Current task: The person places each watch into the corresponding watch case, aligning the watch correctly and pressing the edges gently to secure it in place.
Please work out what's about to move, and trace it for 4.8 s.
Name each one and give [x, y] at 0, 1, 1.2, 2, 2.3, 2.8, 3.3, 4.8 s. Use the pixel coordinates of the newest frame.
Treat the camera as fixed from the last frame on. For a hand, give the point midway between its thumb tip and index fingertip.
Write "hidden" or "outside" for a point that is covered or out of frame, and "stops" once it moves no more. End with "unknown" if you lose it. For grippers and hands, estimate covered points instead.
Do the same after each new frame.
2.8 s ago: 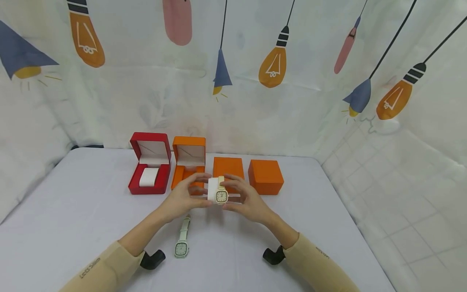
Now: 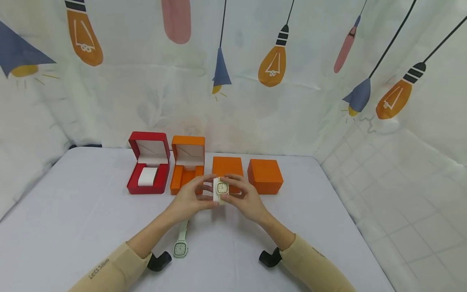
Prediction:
cream-strap wristwatch: [223, 189] [217, 189] [214, 188] [199, 179] [194, 176] [189, 172] [188, 171] [189, 175]
white watch cushion: [219, 190] [216, 190] [213, 189] [198, 182] [193, 179] [187, 175] stops
left hand: [210, 191] [206, 191] [203, 190] [189, 181] [184, 178] [177, 173] stops
right hand: [214, 190] [213, 190] [215, 190] [216, 197] [215, 199] [215, 201] [215, 201] [211, 184]

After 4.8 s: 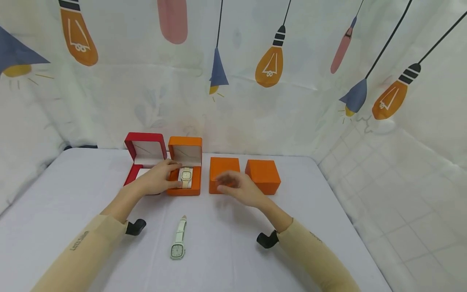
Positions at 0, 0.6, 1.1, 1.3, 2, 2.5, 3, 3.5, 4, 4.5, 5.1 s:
left hand: [173, 175] [164, 147] [169, 134] [171, 135] [172, 138] [171, 139] [172, 141] [173, 146] [172, 147] [172, 150] [171, 153]
right hand: [208, 185] [205, 158] [196, 139] [195, 137] [185, 137] [185, 139] [184, 141] [184, 143] [183, 146] [183, 149] [183, 153]

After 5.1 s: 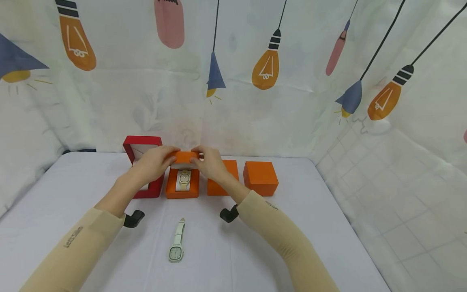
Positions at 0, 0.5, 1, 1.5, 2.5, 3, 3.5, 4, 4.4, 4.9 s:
left hand: [169, 156] [168, 158] [168, 162] [167, 166] [165, 184] [165, 184] [162, 178] [150, 173] [141, 173] [135, 178]
right hand: [181, 156] [181, 158] [181, 162] [180, 166] [180, 183] [182, 186] [184, 189] [185, 205] [187, 215] [185, 227]

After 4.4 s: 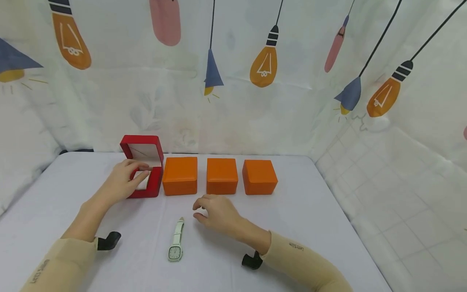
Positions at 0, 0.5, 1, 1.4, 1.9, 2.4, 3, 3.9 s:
left hand: [139, 173] [133, 178] [132, 179] [131, 179] [131, 180] [132, 180] [132, 180] [131, 177]
right hand: [185, 215] [184, 226] [179, 229] [181, 226] [181, 223] [180, 226] [175, 228] [175, 233]

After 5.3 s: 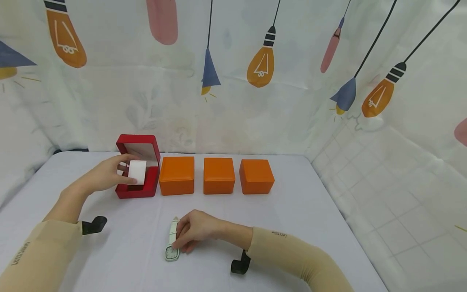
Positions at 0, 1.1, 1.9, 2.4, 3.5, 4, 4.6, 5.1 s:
white watch cushion: [137, 172] [140, 167] [145, 169] [154, 175] [184, 189] [192, 192] stops
pale green wristwatch: [171, 246] [173, 234] [184, 222] [194, 206] [209, 189] stops
left hand: [129, 171] [127, 167] [132, 167] [140, 172] [171, 186] [180, 189] stops
right hand: [166, 247] [166, 233] [176, 220] [187, 205] [203, 187] [201, 186] stops

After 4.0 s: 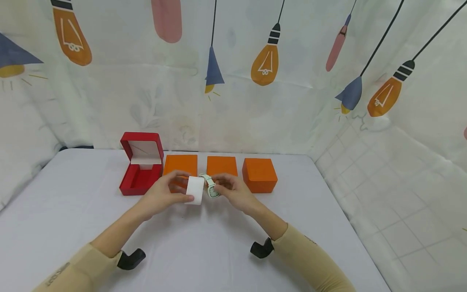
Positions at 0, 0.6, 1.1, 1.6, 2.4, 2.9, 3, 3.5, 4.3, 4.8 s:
white watch cushion: [195, 190] [197, 191] [198, 190] [201, 191] [198, 188] [200, 186] [201, 186] [202, 183] stops
left hand: [182, 187] [186, 188] [186, 187] [194, 188] [192, 185] [192, 184] [191, 183] stops

